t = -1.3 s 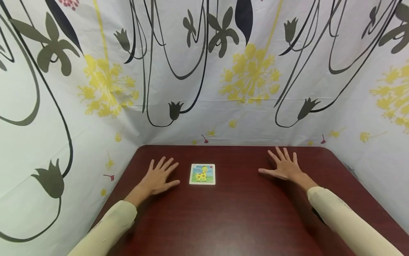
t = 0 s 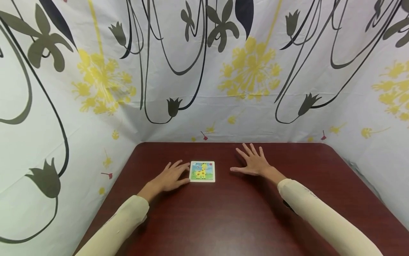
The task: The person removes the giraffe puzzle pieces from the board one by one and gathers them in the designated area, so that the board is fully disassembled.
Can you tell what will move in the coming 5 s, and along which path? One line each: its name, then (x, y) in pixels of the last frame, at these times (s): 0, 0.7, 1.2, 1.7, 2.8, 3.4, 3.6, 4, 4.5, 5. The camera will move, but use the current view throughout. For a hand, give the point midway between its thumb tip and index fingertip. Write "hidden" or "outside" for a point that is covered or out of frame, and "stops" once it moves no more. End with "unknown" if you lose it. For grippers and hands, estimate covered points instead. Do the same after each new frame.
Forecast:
right hand: (238, 159) (224, 160) (215, 159) (207, 160) (198, 163) stops

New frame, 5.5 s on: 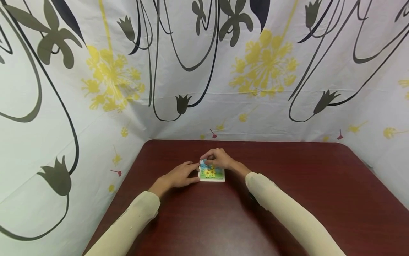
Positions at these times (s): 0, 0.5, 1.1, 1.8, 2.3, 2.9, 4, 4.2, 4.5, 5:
light blue sky corner puzzle piece: (203, 164) (203, 163) (206, 162) (221, 159) (232, 160) (235, 161) stops
right hand: (207, 161) (207, 162) (209, 160) (226, 156) (237, 157) (240, 158) (234, 157) (230, 159) (226, 159) (218, 161)

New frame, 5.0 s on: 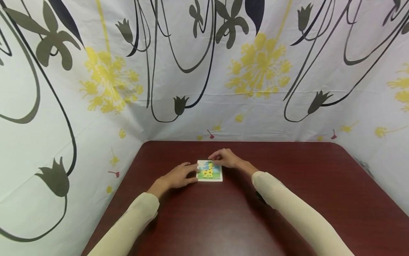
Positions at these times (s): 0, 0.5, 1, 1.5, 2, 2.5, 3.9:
blue and yellow giraffe-head puzzle piece: (209, 164) (209, 164) (208, 165) (208, 165) (208, 163) (210, 161) (241, 158)
right hand: (215, 161) (211, 164) (211, 165) (211, 165) (212, 162) (213, 159) (245, 156)

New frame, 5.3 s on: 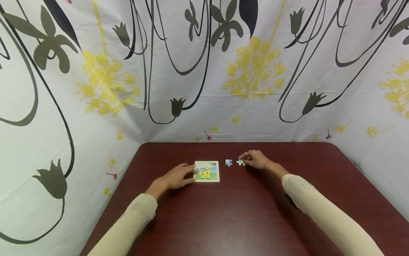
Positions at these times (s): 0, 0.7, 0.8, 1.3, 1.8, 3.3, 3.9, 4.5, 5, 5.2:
right hand: (245, 160) (245, 160) (245, 160) (238, 160) (225, 161) (215, 166) stops

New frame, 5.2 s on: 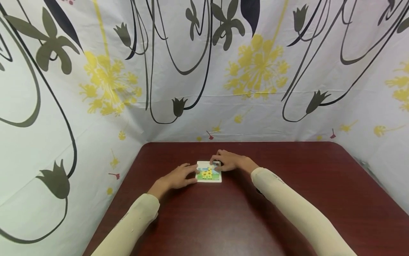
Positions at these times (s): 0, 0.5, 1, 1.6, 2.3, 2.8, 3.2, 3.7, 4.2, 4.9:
blue corner puzzle piece with red mark: (215, 165) (216, 166) (216, 165) (215, 164) (229, 159) (245, 158) (256, 160) (258, 163) stops
right hand: (217, 167) (217, 169) (216, 169) (216, 164) (230, 157) (246, 156) (257, 157) (260, 160) (261, 160) (240, 159)

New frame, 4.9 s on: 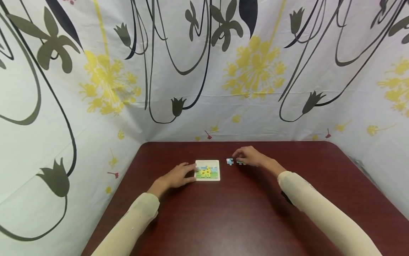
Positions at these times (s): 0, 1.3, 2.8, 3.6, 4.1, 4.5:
blue, green and yellow edge puzzle piece: (200, 170) (200, 170) (200, 166) (218, 159) (231, 158) (232, 163)
right hand: (238, 158) (206, 169) (205, 166) (224, 158) (237, 157) (239, 163)

